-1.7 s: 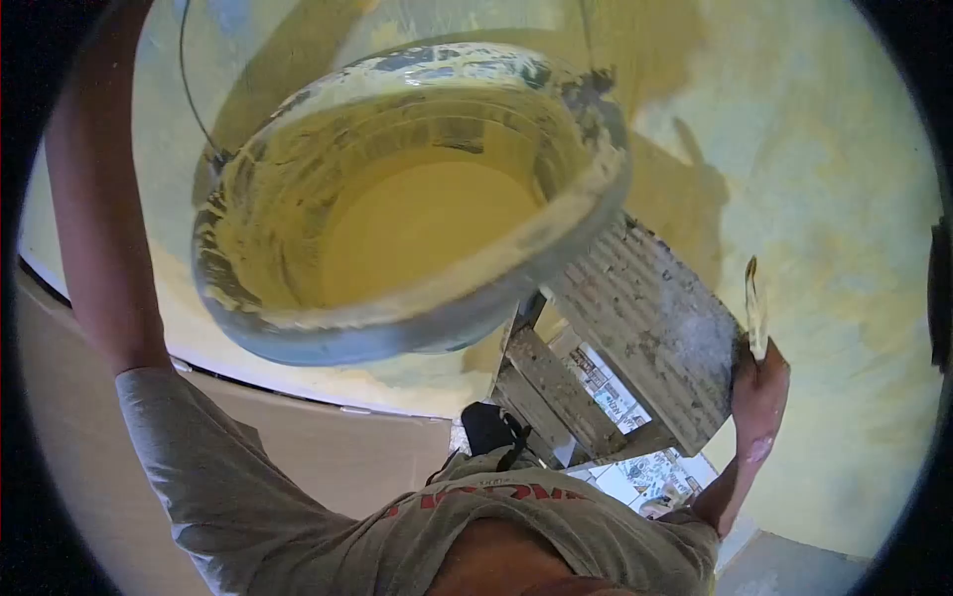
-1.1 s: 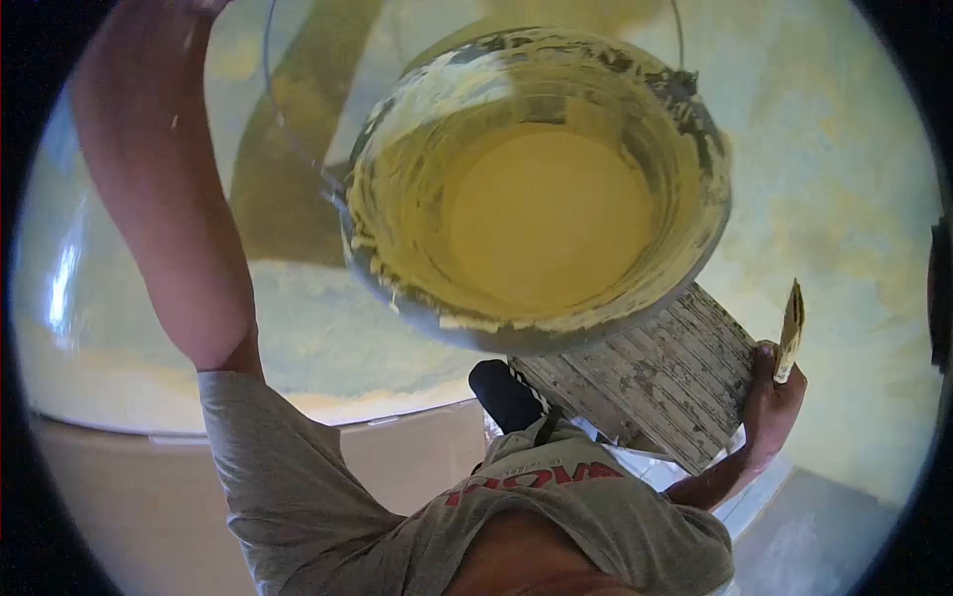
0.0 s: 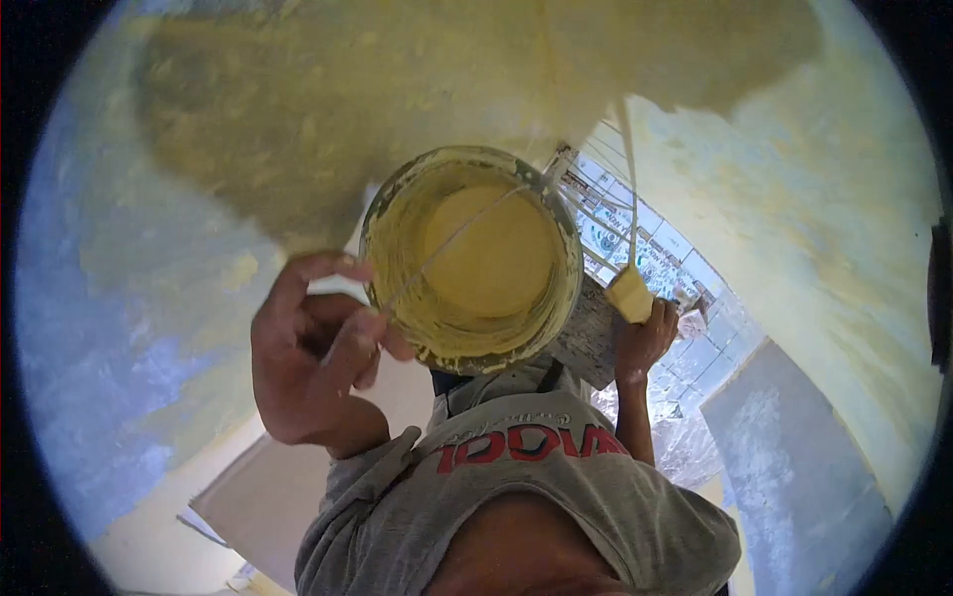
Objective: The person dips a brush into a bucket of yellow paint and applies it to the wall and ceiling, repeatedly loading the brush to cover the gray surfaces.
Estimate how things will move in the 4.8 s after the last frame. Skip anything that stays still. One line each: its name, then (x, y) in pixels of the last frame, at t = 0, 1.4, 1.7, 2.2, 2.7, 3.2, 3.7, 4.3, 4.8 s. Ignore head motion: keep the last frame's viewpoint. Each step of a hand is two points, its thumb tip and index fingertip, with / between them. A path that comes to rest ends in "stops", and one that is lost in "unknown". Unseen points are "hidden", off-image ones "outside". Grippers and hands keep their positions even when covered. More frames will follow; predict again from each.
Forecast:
bucket of yellow paint: (472, 259) (429, 241) (401, 254) (422, 251) (461, 239) (443, 239) (459, 264) (459, 263) (449, 273)
paintbrush with red-tipped handle: (631, 298) (742, 208) hidden outside (592, 42) (582, 73) (552, 121) (552, 129) (533, 119)
left hand: (363, 313)/(356, 267) (382, 354)/(396, 351) (365, 322)/(394, 319) (336, 274)/(352, 280) (342, 227)/(339, 260) (316, 203)/(328, 218) (355, 319)/(361, 295) (378, 328)/(380, 297) (386, 343)/(384, 314)
right hand: (634, 308)/(647, 298) (716, 188)/(720, 194) unknown

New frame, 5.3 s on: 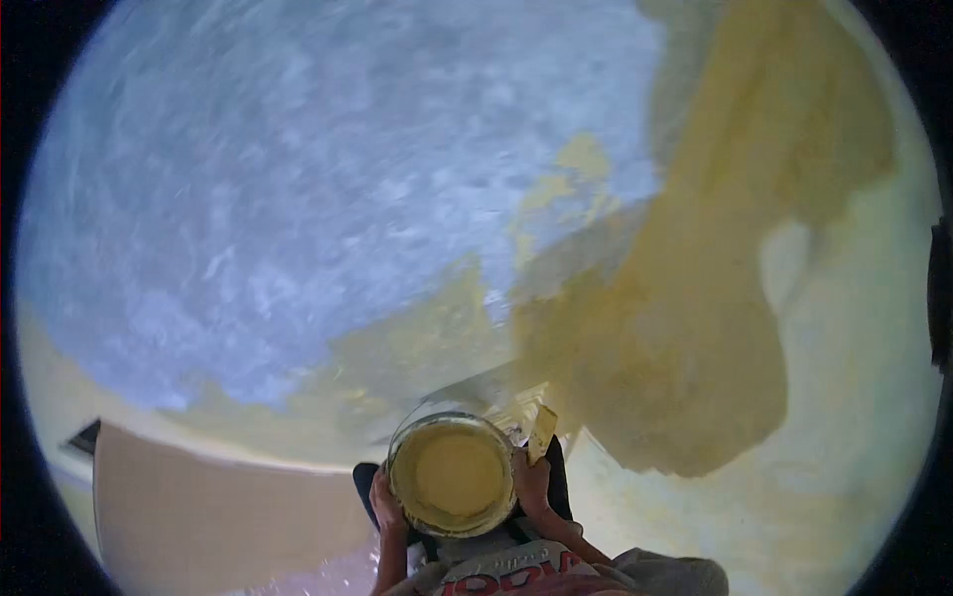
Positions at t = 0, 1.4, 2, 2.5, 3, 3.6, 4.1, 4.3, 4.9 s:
paintbrush with red-tipped handle: (541, 437) (466, 469) (452, 481) (460, 474) (450, 486) (457, 489) (466, 495) (464, 501) (455, 501)
left hand: (395, 477)/(388, 459) (385, 476)/(390, 469) (383, 476)/(388, 473) (382, 475)/(388, 473) (383, 475)/(388, 472) (384, 478)/(389, 474) stops
right hand: (519, 451)/(518, 460) (483, 480)/(487, 473) (474, 494)/(472, 479) (471, 466)/(470, 458) (449, 477)/(447, 474) (455, 481)/(454, 479) (469, 493)/(468, 488) (470, 499)/(469, 498) (468, 496)/(468, 490)

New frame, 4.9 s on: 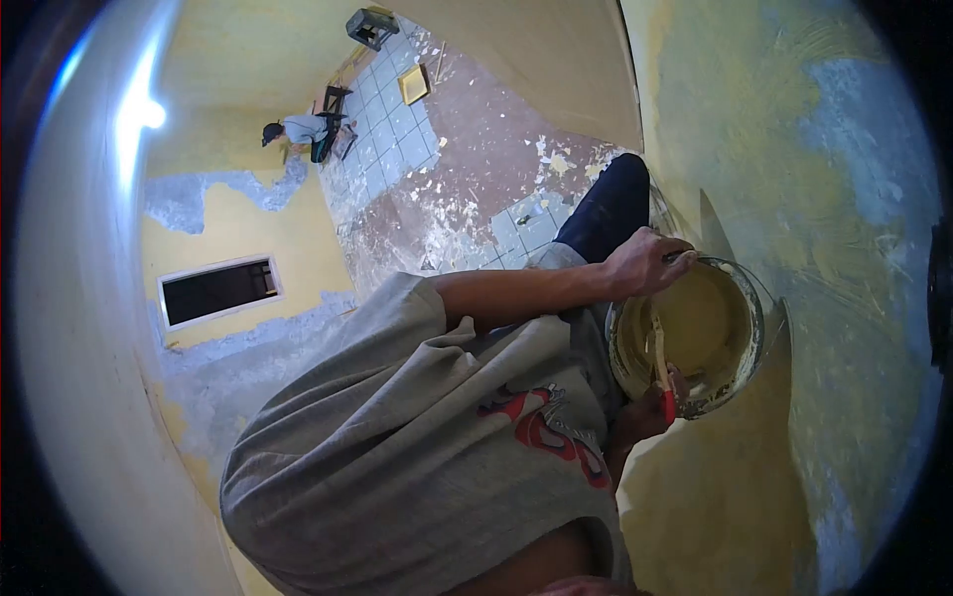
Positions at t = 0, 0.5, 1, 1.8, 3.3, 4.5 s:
paintbrush with red-tipped handle: (660, 358) (663, 364) (688, 363) (674, 343) (686, 376) (700, 372)
right hand: (665, 386)/(669, 372) (664, 389)/(674, 384) (698, 378)/(703, 375) (691, 346)/(696, 345) (692, 404)/(694, 397) (695, 396)/(705, 390)

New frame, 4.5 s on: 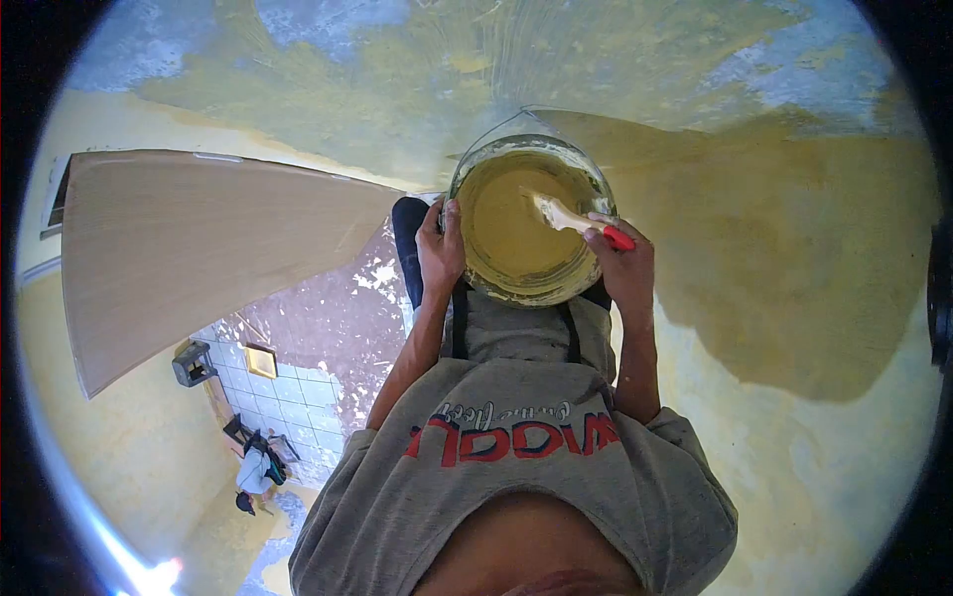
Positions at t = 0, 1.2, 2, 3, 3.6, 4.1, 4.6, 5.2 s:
paintbrush with red-tipped handle: (569, 221) (610, 238) (609, 235) (600, 241) (584, 245) (589, 242) (764, 203) (778, 186)
right hand: (590, 233)/(591, 220) (628, 256)/(627, 260) (639, 255)/(633, 250) (633, 277)/(635, 268) (614, 284)/(626, 268) (607, 286)/(617, 267) (762, 237)/(755, 242) (923, 243)/(915, 250)

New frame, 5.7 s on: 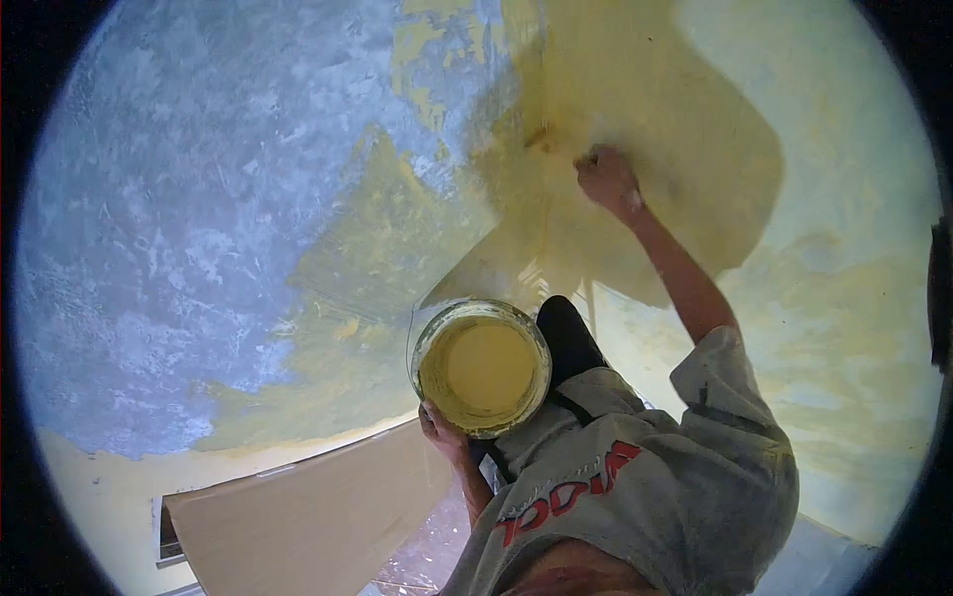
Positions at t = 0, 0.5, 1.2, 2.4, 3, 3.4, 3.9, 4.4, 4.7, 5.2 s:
paintbrush with red-tipped handle: (560, 148) (554, 82) outside hidden outside (568, 104) (564, 188) (556, 136) (549, 94) (583, 24)

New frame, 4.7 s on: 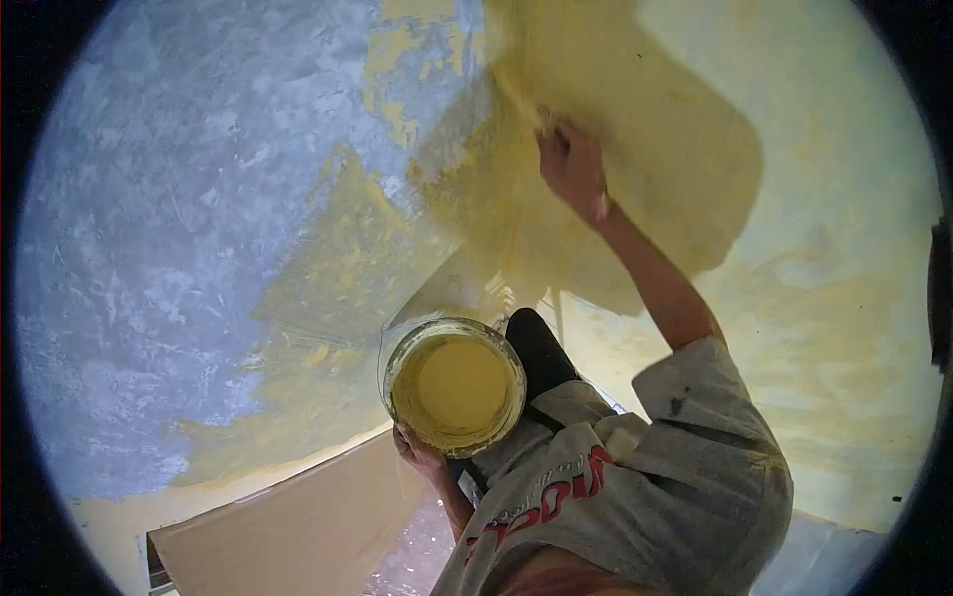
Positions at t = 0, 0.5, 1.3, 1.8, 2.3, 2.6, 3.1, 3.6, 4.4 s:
paintbrush with red-tipped handle: (527, 107) (572, 36) (535, 231) (457, 381) (466, 367) (467, 362) (454, 356) (438, 363) (432, 389)
right hand: (541, 137)/(544, 120) (566, 45)/(577, 54) (540, 251)/(543, 240) (479, 384)/(479, 373) (482, 376)/(486, 370) (483, 378)/(488, 374) (472, 394)/(466, 355) (468, 392)/(449, 359) (459, 391)/(450, 385)

